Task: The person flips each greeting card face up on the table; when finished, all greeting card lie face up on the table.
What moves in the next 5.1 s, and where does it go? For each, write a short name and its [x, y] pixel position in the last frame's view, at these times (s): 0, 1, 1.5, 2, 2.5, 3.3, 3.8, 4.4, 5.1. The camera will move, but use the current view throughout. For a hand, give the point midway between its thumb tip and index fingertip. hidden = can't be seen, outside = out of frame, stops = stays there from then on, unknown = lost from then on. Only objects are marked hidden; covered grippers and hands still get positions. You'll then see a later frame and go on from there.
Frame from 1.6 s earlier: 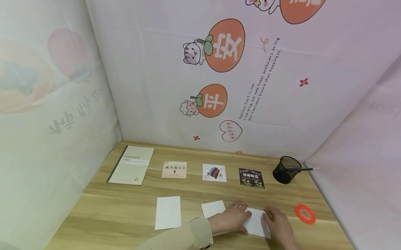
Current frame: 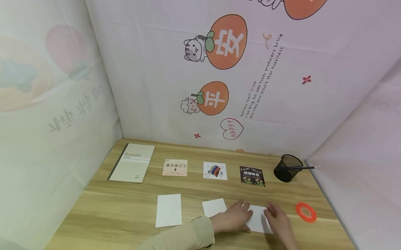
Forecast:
white greeting card with red Chinese calligraphy: [259, 219] [260, 219] [260, 219] [259, 219] [258, 219] [259, 217] [259, 217] [260, 213] [263, 204]
left hand: [255, 222] [260, 222] [260, 222] [260, 222] [252, 217] [252, 218] [252, 218] [251, 217] [254, 206]
right hand: [271, 207] [269, 208] [269, 207] [268, 208] [277, 211] [279, 213] [279, 212] [279, 211] [283, 203]

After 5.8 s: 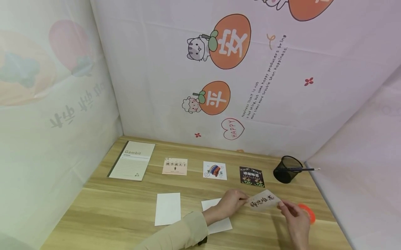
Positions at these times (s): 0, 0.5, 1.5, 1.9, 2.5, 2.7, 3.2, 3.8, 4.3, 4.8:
white greeting card with red Chinese calligraphy: [263, 201] [259, 202] [257, 206] [256, 221] stops
left hand: [253, 201] [247, 195] [247, 197] [251, 203] [235, 203] [226, 211] [217, 221] stops
right hand: [285, 201] [281, 205] [278, 217] [276, 217] [267, 213] [258, 213] [237, 213] [228, 213] stops

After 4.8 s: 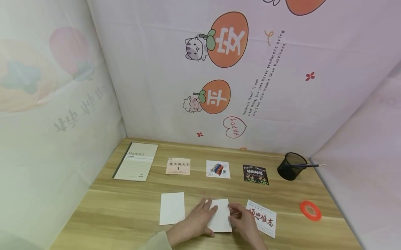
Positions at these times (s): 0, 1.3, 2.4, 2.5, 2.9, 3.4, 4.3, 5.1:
white Happy Birthday script card: [219, 215] [221, 205] [219, 200] [218, 200] [220, 199] [222, 198] [219, 198] [219, 199]
left hand: [219, 222] [210, 213] [209, 198] [209, 196] [212, 198] [213, 204] [210, 204] [186, 199]
right hand: [232, 212] [239, 201] [238, 197] [238, 196] [240, 195] [241, 193] [235, 193] [219, 197]

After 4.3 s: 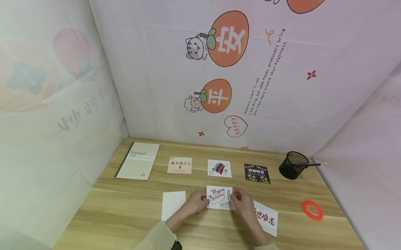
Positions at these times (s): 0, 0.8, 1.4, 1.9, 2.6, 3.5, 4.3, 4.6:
left hand: [211, 203] [187, 197] [175, 212] [173, 214] [175, 212] [170, 212] stops
right hand: [236, 192] [220, 196] [199, 201] [187, 196] [184, 197] [186, 195] [192, 195] [191, 193]

